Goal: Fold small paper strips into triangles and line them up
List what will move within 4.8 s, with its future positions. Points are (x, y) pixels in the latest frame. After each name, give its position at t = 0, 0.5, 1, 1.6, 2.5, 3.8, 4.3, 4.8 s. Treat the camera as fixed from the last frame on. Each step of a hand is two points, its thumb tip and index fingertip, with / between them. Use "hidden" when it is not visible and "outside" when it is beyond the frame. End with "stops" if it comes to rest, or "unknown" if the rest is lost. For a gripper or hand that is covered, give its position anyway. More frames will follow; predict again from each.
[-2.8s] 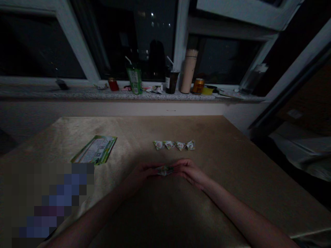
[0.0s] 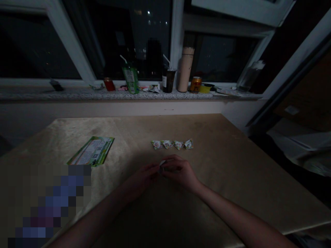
left hand: (160, 168)/(163, 167) (159, 166)/(163, 166) (158, 164)/(163, 164) (159, 165)/(163, 165) (164, 173)/(165, 166) (157, 168)/(161, 164) (154, 161)/(158, 161) (156, 162)/(159, 163)
right hand: (162, 174)/(161, 168) (163, 173)/(161, 168) (163, 172)/(162, 166) (164, 170)/(161, 166) (167, 169)/(165, 165) (169, 162)/(167, 165) (170, 165)/(167, 160) (167, 168)/(166, 161)

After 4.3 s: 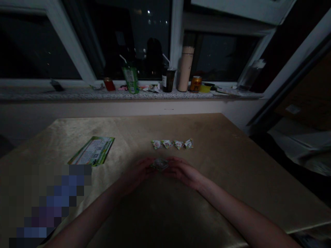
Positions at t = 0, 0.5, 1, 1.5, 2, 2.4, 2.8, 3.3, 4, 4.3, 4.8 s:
left hand: (154, 160)/(158, 161) (156, 161)/(159, 163) (154, 158)/(156, 160) (153, 158)/(157, 160) (154, 160)/(159, 160) (153, 159)/(158, 161) (158, 163)/(161, 158) (164, 177)/(162, 161) (161, 168)/(158, 160) (162, 171)/(159, 159) (153, 158)/(160, 162)
right hand: (170, 165)/(167, 160) (167, 167)/(166, 161) (166, 168)/(167, 161) (166, 166)/(167, 161) (171, 158)/(169, 160) (172, 157)/(171, 159) (169, 159)/(169, 161) (166, 162)/(167, 166) (168, 162)/(167, 165) stops

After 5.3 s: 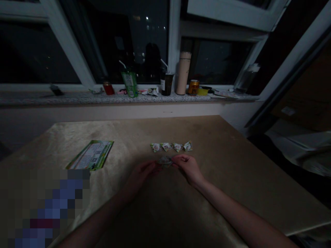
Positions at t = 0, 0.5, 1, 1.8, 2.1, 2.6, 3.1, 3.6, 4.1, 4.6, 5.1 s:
folded green and white paper triangle: (165, 161) (159, 164) (146, 151) stops
flat green and white printed paper sheet: (93, 154) (93, 154) (93, 154) (93, 154) (93, 154) (93, 154) (93, 154) (93, 154) (91, 159) (97, 160) (111, 160)
left hand: (155, 164)/(160, 163) (152, 162)/(153, 162) (141, 152)/(142, 153) (142, 148)/(142, 149) (142, 148)/(142, 149) (140, 151)/(141, 148) (122, 158)/(124, 152) (100, 169)/(95, 156) (96, 175)/(94, 160) (93, 172)/(104, 158) (100, 169)/(114, 155)
right hand: (173, 159)/(174, 160) (166, 163)/(167, 163) (165, 167)/(166, 168) (165, 168)/(166, 169) (165, 167)/(165, 169) (163, 168)/(164, 171) (142, 161)/(139, 162) (114, 164)/(110, 158) (99, 174)/(98, 161) (111, 167)/(104, 161) (131, 161)/(120, 158)

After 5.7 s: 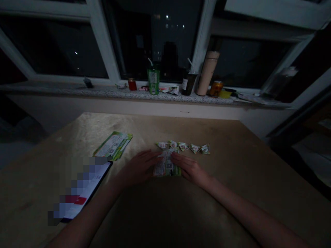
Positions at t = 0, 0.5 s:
flat green and white printed paper sheet: (167, 163) (182, 176)
left hand: (151, 170)/(163, 159) (168, 194)/(179, 172)
right hand: (179, 167)/(169, 162) (192, 182)/(181, 177)

